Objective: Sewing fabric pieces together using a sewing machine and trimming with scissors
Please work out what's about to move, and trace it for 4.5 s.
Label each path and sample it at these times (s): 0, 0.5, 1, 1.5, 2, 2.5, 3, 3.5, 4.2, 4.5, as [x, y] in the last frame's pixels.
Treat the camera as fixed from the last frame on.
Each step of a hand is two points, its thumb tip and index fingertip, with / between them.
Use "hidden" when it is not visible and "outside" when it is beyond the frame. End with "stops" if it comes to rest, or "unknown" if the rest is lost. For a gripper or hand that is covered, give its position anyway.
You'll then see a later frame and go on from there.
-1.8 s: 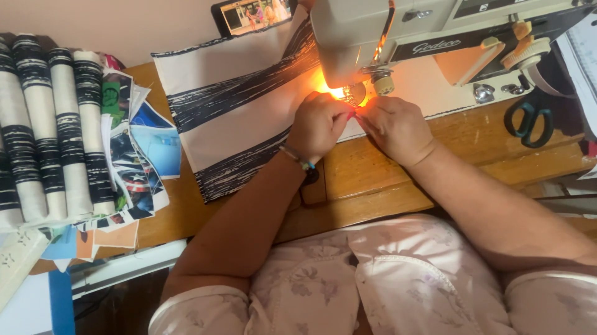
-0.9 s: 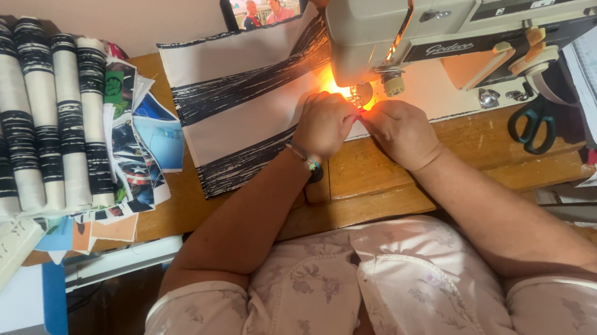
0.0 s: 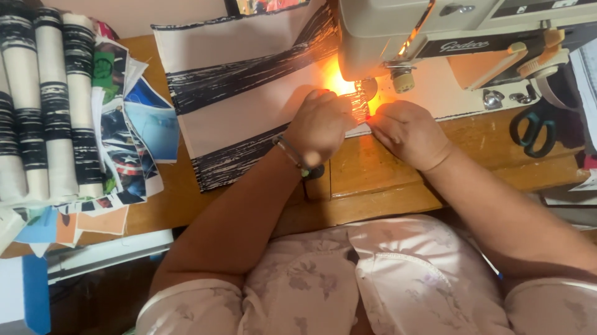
left hand: [346, 124]/[345, 128] [359, 129]/[348, 121] [352, 126]/[346, 123] [349, 122]/[342, 123] [347, 117]/[345, 120] [346, 129]/[364, 117] [344, 128]/[368, 117] [345, 127]/[367, 115] [351, 127]/[364, 119] [351, 127]/[363, 118]

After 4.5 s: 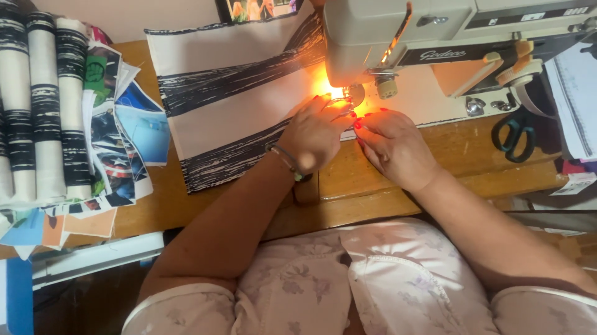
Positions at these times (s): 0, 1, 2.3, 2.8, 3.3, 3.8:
left hand: [338, 133]/[350, 124] [336, 132]/[350, 115] [334, 132]/[346, 120] [329, 132]/[338, 116] [331, 131]/[340, 116] [332, 132]/[339, 111]
right hand: [357, 139]/[356, 133] [359, 131]/[357, 124] [357, 129]/[356, 125] [358, 127]/[355, 120] [356, 121]/[353, 113] [356, 118]/[352, 105]

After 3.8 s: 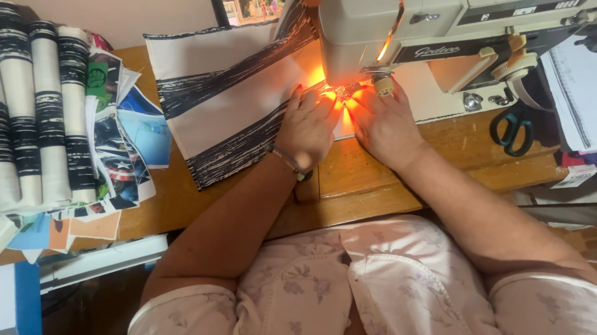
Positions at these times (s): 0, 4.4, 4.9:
left hand: [331, 130]/[337, 110] [322, 105]/[332, 91] [321, 105]/[329, 89]

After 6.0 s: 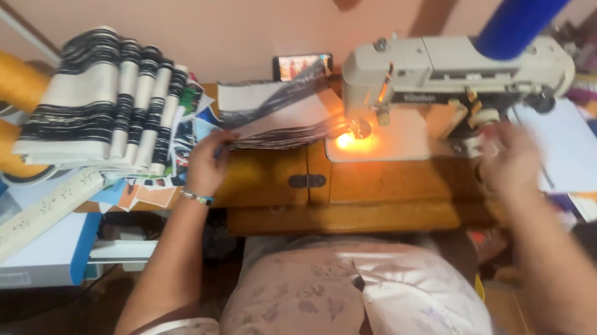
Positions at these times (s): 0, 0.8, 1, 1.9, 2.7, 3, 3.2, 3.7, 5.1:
black and white striped fabric piece: [278, 112] [329, 183] [331, 186] [316, 200] [309, 202] [311, 203] [310, 203] [309, 196] [345, 162]
black-handled scissors: [493, 169] [493, 169] [493, 169] [496, 217] [339, 173] [353, 177] [388, 168] [415, 157] [415, 157]
left hand: [222, 147]/[235, 139] [323, 159]/[322, 139] [335, 126]/[335, 115] [313, 152]/[316, 145] [312, 157]/[313, 151] [308, 154]/[308, 150] [307, 154]/[306, 156] [286, 132]/[289, 132] [244, 131]/[248, 132]
right hand: [490, 140]/[489, 131] [377, 117]/[373, 122] [417, 152]/[417, 150] [508, 240]/[504, 218] [345, 171]/[349, 184] [360, 188]/[360, 181] [410, 187]/[402, 165] [376, 215]/[378, 214] unknown

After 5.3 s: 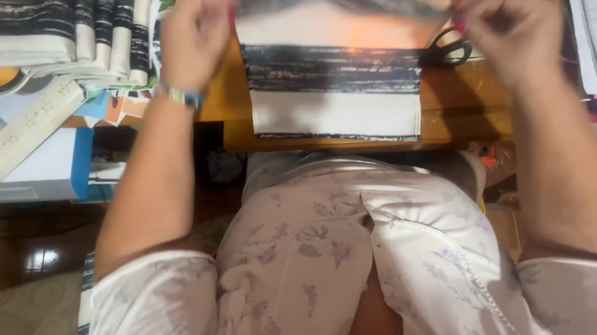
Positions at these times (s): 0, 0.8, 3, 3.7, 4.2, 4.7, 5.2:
black and white striped fabric piece: [336, 61] [338, 108] [300, 71] [307, 92] [306, 91] [235, 117] outside
left hand: [229, 44]/[240, 35] [267, 145]/[259, 128] [209, 65]/[206, 79] [209, 66]/[210, 71] [200, 75]/[204, 70] [97, 131]/[101, 116] outside

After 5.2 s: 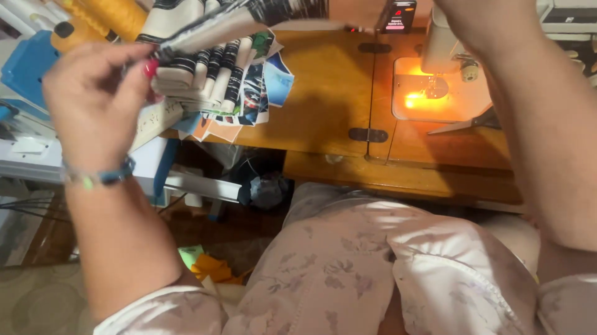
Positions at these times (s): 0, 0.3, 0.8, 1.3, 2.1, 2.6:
black and white striped fabric piece: [275, 11] [317, 120] [328, 124] [340, 120] stops
left hand: [157, 64]/[157, 56] [244, 190]/[247, 185] [270, 118]/[282, 108] [309, 67]/[319, 60] [330, 70]/[327, 56] [345, 170]/[355, 126]
right hand: [425, 5]/[432, 6] [377, 121]/[373, 115] [394, 151]/[387, 146] [403, 145]/[400, 145] [398, 160]/[400, 161] [390, 169]/[393, 166]

